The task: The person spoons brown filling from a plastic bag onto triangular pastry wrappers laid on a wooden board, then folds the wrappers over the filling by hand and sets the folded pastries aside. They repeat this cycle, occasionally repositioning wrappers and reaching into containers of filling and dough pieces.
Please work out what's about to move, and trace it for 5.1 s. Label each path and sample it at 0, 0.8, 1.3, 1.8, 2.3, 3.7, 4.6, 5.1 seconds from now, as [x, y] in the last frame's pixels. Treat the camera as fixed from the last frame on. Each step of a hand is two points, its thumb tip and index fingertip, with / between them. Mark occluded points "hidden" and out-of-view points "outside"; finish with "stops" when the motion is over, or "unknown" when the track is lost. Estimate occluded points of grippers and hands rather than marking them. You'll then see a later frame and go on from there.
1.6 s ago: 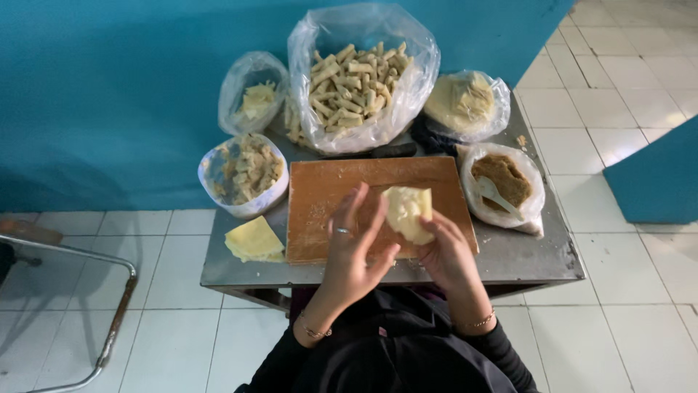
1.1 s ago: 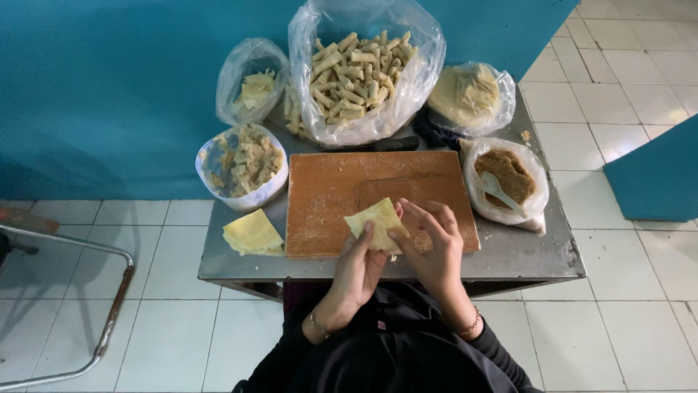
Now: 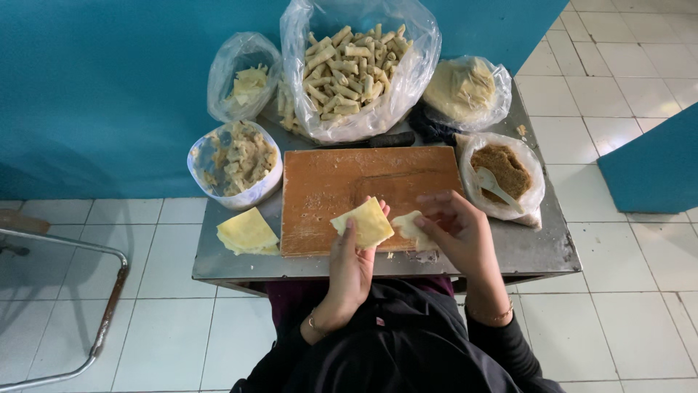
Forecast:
small stack of yellow pastry wrappers: [364, 224] [286, 207] [317, 208] [350, 214] [353, 215] [342, 222] [352, 223] [379, 226]
torn pale wrapper scrap: [413, 227] [264, 73] hidden hidden hidden hidden hidden hidden
thin triangular pastry wrapper: hidden hidden hidden hidden hidden [424, 220] [443, 226] [450, 226]
left hand: [347, 220]/[369, 202] [267, 217]/[264, 186] [296, 220]/[304, 183] [341, 234]/[349, 197] [350, 227]/[365, 222] [320, 226]/[335, 208] [325, 226]/[346, 196] [341, 243]/[374, 203]
right hand: [420, 221]/[424, 201] [270, 91]/[255, 38] [340, 205]/[333, 185] [360, 237]/[364, 218] [378, 216]/[377, 209] [424, 207]/[420, 186] [431, 243]/[433, 227] [381, 250]/[383, 236]

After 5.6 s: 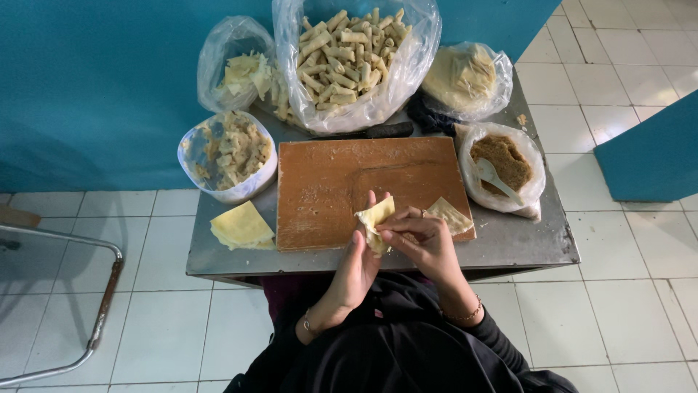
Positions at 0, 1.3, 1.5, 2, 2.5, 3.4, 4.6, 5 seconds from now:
left hand: [354, 230]/[370, 194] [361, 226]/[372, 195] [363, 226]/[369, 195] [372, 231]/[368, 197] [347, 218]/[341, 186] [379, 246]/[345, 185] [382, 243]/[356, 187] [382, 246]/[394, 204]
right hand: [385, 237]/[380, 228] [379, 239]/[378, 229] [376, 240]/[377, 229] [381, 236]/[383, 230] [400, 242]/[398, 228] [386, 239]/[382, 231] [384, 237]/[386, 222] [393, 239]/[395, 228]

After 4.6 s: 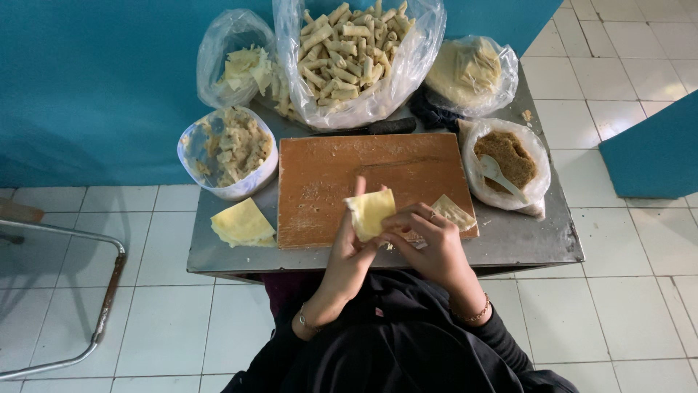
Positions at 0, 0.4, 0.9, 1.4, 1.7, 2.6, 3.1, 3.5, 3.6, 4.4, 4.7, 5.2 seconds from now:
small stack of yellow pastry wrappers: [372, 214] [387, 221] [398, 216] [402, 217] [403, 216] [390, 230] [385, 235] [368, 228] [368, 227] [363, 229] [370, 233] [351, 228]
left hand: [384, 240]/[357, 183] [384, 243]/[396, 201] [388, 241]/[407, 209] [389, 243]/[406, 208] [387, 246]/[407, 208] [390, 242]/[389, 199] [367, 223]/[387, 205] [332, 211]/[349, 186] [329, 208]/[348, 181] [365, 221]/[364, 196] [373, 228]/[370, 200] [347, 219]/[340, 190]
right hand: [386, 234]/[388, 219] [395, 236]/[397, 225] [396, 242]/[403, 230] [402, 241]/[402, 233] [402, 238]/[402, 231] [401, 231]/[400, 224] [391, 234]/[391, 228] [405, 235]/[403, 235] [409, 233]/[406, 234] [399, 242]/[396, 239] [391, 231]/[392, 236] [390, 232]/[395, 241]

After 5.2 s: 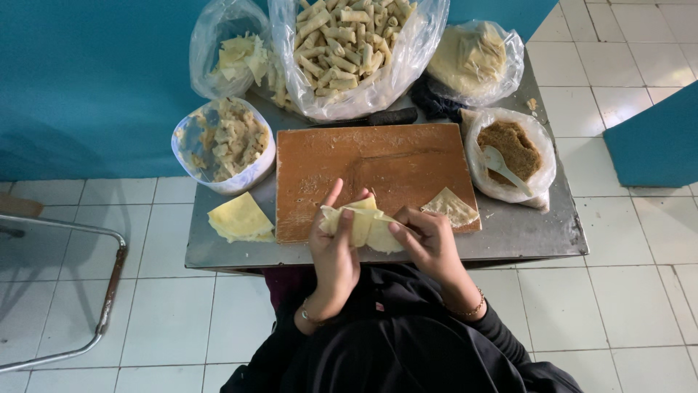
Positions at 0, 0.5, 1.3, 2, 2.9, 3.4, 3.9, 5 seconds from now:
small stack of yellow pastry wrappers: [351, 221] [318, 208] [327, 206] [363, 208] [368, 218] [288, 203] [282, 200] [351, 211]
thin triangular pastry wrapper: [385, 233] [468, 184] [435, 194] [390, 207] stops
thin triangular pastry wrapper: hidden hidden hidden hidden [395, 208] [441, 166] [323, 206] [313, 212]
left hand: [347, 212]/[339, 182] [312, 197]/[298, 170] [314, 201]/[306, 172] [371, 228]/[355, 179] [361, 220]/[347, 178] [281, 213]/[250, 170] [275, 210]/[242, 167] [360, 220]/[323, 165]
right hand: [390, 224]/[395, 233] [462, 190]/[460, 187] [365, 200]/[366, 188] [374, 243]/[376, 221] [410, 202]/[403, 200] [452, 165]/[446, 157] [325, 223]/[326, 216] [372, 217]/[369, 208]

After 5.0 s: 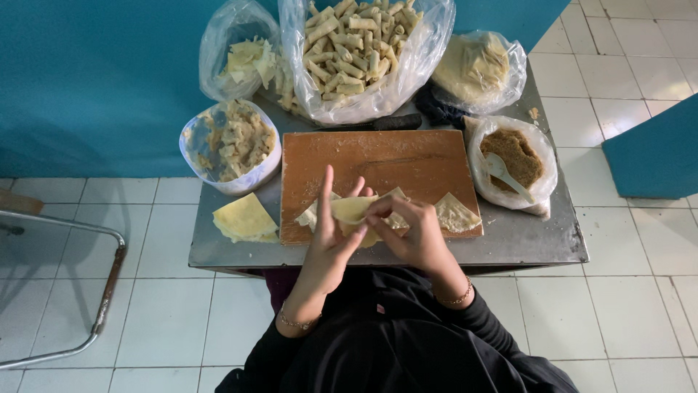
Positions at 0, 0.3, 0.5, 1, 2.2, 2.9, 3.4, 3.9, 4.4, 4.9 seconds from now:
small stack of yellow pastry wrappers: [353, 215] [364, 224] [362, 220] [343, 206] [346, 204] [354, 202] [353, 206] [279, 190] [259, 185] [249, 217]
thin triangular pastry wrapper: hidden [385, 194] [429, 133] [411, 160] [417, 161] stops
thin triangular pastry wrapper: hidden hidden hidden hidden hidden hidden [393, 182] [346, 144] [345, 164] [345, 164]
left hand: [362, 224]/[326, 169] [362, 232]/[343, 171] [361, 225]/[342, 166] [336, 204]/[318, 162] [352, 222]/[315, 176] [360, 216]/[328, 170] [342, 212]/[317, 162] [270, 191]/[247, 148] [249, 191]/[216, 152] [158, 202]/[123, 184]
right hand: [373, 221]/[371, 212] [409, 184]/[401, 187] [440, 130]/[435, 128] [427, 176]/[421, 167] [360, 221]/[357, 206] [364, 213]/[359, 204] [418, 170]/[406, 167] [360, 161]/[358, 156] [287, 187]/[279, 175] [279, 170]/[273, 166]

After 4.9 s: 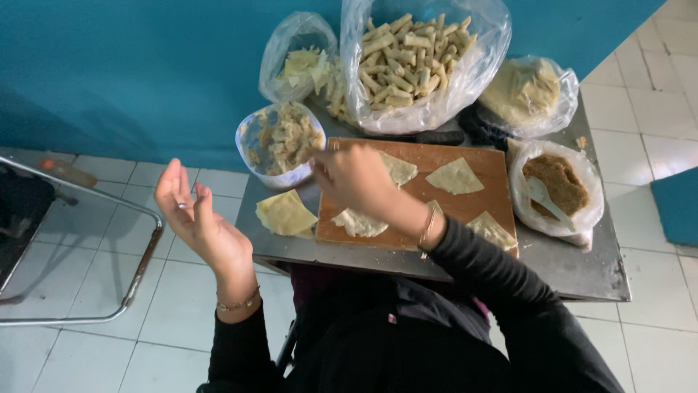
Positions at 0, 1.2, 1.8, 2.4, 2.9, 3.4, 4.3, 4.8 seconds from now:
left hand: [205, 188]/[177, 168] [231, 189]/[212, 169] [360, 242]/[366, 225] [358, 238]/[362, 224] [357, 241]/[360, 227] [358, 240]/[363, 227] [417, 251]/[422, 230] [417, 252]/[422, 231]
right hand: [317, 172]/[311, 168] [288, 133]/[287, 126] [393, 196]/[378, 186] [387, 223]/[370, 197] [379, 248]/[361, 218] [390, 226]/[380, 192] [451, 231]/[442, 201] [425, 253]/[419, 219]

